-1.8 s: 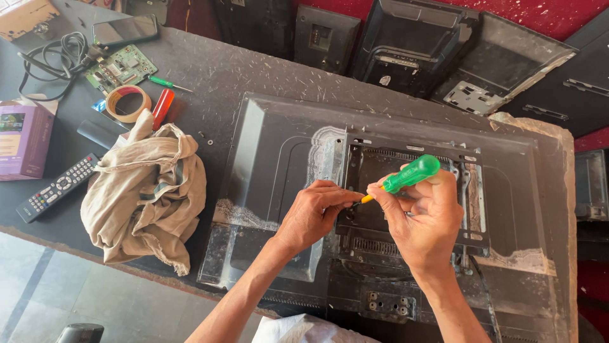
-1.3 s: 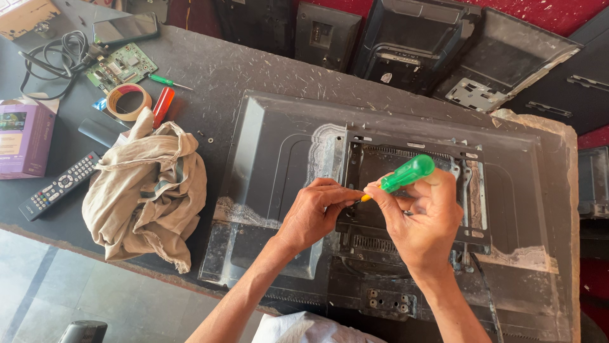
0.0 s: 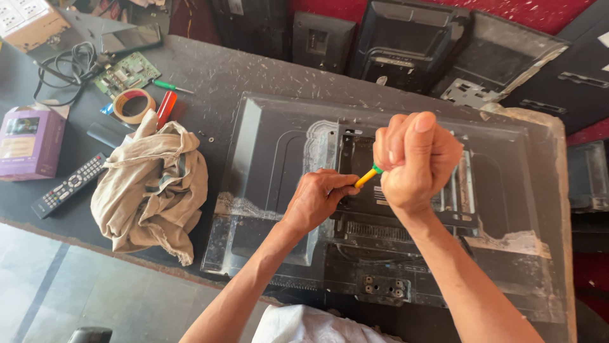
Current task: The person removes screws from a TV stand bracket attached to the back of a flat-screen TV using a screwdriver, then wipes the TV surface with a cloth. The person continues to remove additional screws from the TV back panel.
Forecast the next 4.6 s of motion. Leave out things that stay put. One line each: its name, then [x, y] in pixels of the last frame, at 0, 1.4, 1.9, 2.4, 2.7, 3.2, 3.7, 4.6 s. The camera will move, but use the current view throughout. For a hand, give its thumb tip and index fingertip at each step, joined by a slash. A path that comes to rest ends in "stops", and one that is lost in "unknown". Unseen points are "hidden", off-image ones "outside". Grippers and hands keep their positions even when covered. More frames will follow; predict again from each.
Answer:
large green-handled screwdriver with yellow shaft: [375, 171] [343, 192] [330, 184] [336, 163] [338, 161] [353, 159] [349, 163] [359, 161]
left hand: [353, 189]/[358, 178] [340, 195]/[346, 183] [348, 196]/[363, 169] [355, 199]/[354, 186] [351, 198]/[352, 184] [340, 197]/[343, 181] [329, 192]/[341, 184] [311, 193]/[328, 186]
right hand: [430, 118]/[401, 160] [398, 141]/[376, 168] [380, 129]/[372, 167] [341, 160]/[351, 116] [338, 156]/[355, 105] [334, 173]/[346, 152] [333, 180]/[338, 170] [331, 180]/[336, 159]

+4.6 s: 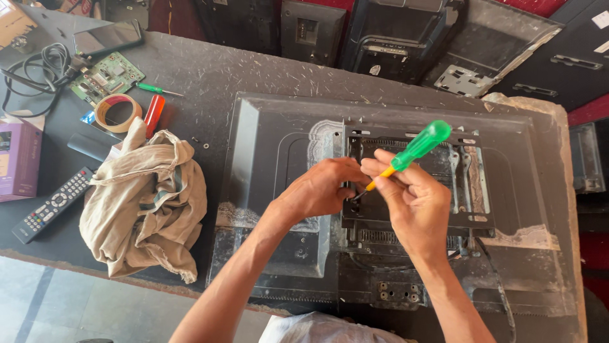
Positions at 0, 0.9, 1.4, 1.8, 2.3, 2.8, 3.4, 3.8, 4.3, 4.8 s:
large green-handled screwdriver with yellow shaft: [403, 160] [442, 178] [404, 177] [398, 175] [385, 171] [394, 172] [445, 180] [468, 189] [494, 193] [537, 196]
small metal screw: hidden hidden hidden hidden hidden hidden hidden hidden [324, 157] [266, 144]
left hand: [348, 194]/[366, 186] [348, 192]/[362, 192] [336, 190]/[352, 193] [337, 192]/[348, 193] [335, 194]/[341, 193] [330, 196]/[342, 191] [348, 185]/[351, 187] [335, 189]/[349, 191] [336, 170]/[341, 158] [198, 147]/[196, 135]
right hand: [375, 181]/[378, 159] [407, 186]/[417, 170] [377, 189]/[381, 179] [373, 187]/[378, 176] [360, 189]/[363, 169] [368, 184]/[370, 164] [407, 184]/[419, 165] [424, 189]/[439, 172] [444, 189]/[475, 167] [509, 191]/[547, 173]

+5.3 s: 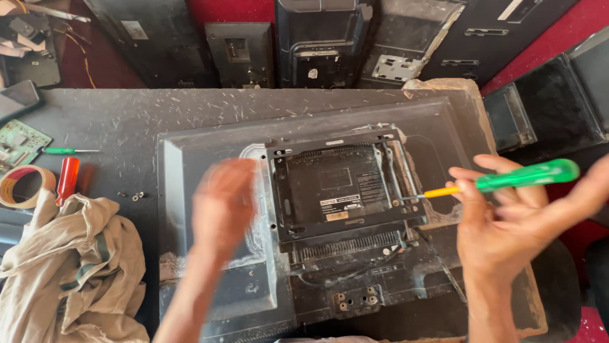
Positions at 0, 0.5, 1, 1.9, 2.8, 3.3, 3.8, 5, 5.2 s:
large green-handled screwdriver with yellow shaft: [493, 183] [460, 175] [461, 175] [438, 182] [458, 186] [420, 191] [443, 173] [467, 172] [471, 181]
left hand: [243, 182]/[255, 169] [379, 208]/[417, 179] [376, 213]/[419, 183] [402, 198]/[407, 190] [395, 200]/[417, 187] [399, 197]/[413, 187] [415, 190]/[426, 178] [431, 186]/[442, 171] [436, 194]/[435, 176]
right hand: [473, 195]/[574, 178] [437, 177]/[503, 146] [439, 177]/[503, 147] [418, 187]/[458, 155] [492, 171]/[467, 178] [482, 175]/[457, 181] [437, 163]/[446, 132] [469, 166]/[493, 131] [478, 164]/[497, 130]

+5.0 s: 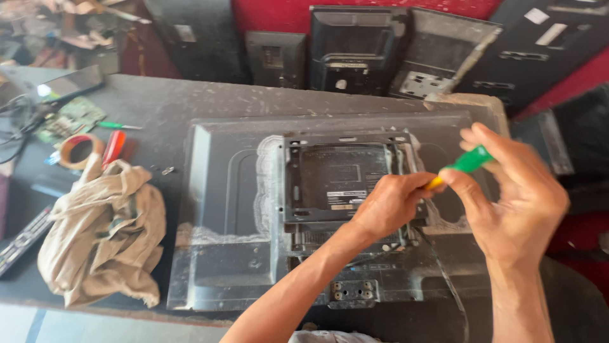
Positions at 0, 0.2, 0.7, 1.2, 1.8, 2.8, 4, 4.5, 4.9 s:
large green-handled screwdriver with yellow shaft: [455, 171] [460, 180] [454, 172] [459, 166] [442, 162] [455, 161] [458, 169] [467, 167] [461, 169]
left hand: [429, 191]/[442, 177] [436, 201]/[437, 183] [429, 194]/[439, 185] [425, 197]/[430, 182] [426, 194]/[425, 189] [431, 185]/[436, 179] [424, 197]/[425, 182] [394, 198]/[407, 190] [395, 199]/[408, 192]
right hand: [458, 166]/[482, 131] [468, 165]/[488, 131] [453, 161]/[478, 121] [448, 160]/[477, 121] [436, 165]/[466, 114] [458, 155]/[476, 115] [452, 157]/[482, 118] [449, 159]/[489, 112] [461, 161]/[493, 115]

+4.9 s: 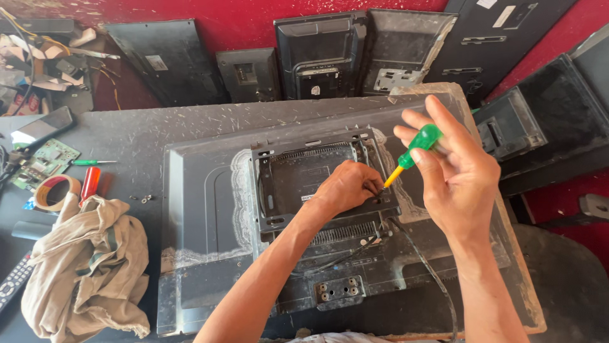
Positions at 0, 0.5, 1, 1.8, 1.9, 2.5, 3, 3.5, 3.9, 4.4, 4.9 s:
large green-handled screwdriver with yellow shaft: [410, 157] [459, 150] [465, 161] [462, 160] [461, 162] [459, 166] [453, 165] [447, 167] [449, 166] [435, 148] [394, 109]
left hand: [370, 194]/[381, 186] [373, 188]/[380, 185] [373, 192]/[378, 184] [371, 187]/[376, 184] [372, 182]/[379, 181] [378, 179]/[380, 181] [372, 179]/[377, 181] [370, 186]/[385, 184] [361, 178]/[382, 171] [143, 202]/[144, 190] [262, 163]/[270, 139]
right hand: [409, 150]/[427, 103] [472, 133]/[506, 109] [478, 146]/[513, 126] [474, 152]/[507, 128] [472, 153]/[506, 130] [472, 160]/[504, 138] [466, 158]/[497, 133] [461, 160]/[491, 139] [462, 164]/[489, 140] [451, 141]/[481, 121] [400, 93]/[414, 67]

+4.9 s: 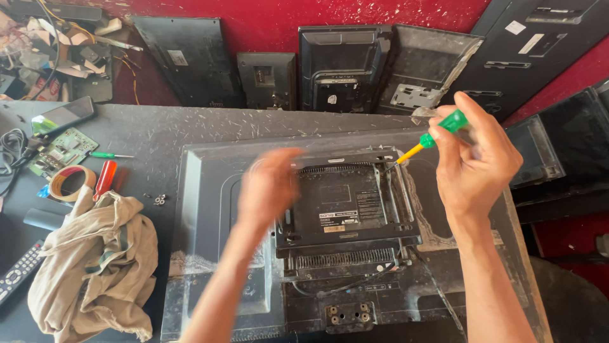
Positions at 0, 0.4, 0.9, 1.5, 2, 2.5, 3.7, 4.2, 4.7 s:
large green-handled screwdriver with yellow shaft: [430, 139] [423, 132] [419, 133] [419, 133] [410, 151] [408, 149] [396, 145] [417, 129] [411, 122]
left hand: [280, 176]/[291, 154] [394, 162]/[400, 148] [391, 157]/[395, 150] [392, 158]/[395, 151] [397, 166]/[398, 154] [392, 166]/[397, 156] [385, 166]/[394, 161] [394, 157]/[411, 144] [401, 156]/[397, 144]
right hand: [438, 124]/[457, 99] [427, 118]/[440, 88] [422, 117]/[437, 89] [423, 118]/[437, 92] [458, 100]/[439, 118] [461, 101]/[440, 121] [444, 106]/[421, 120] [413, 113]/[414, 80] [408, 122]/[412, 91]

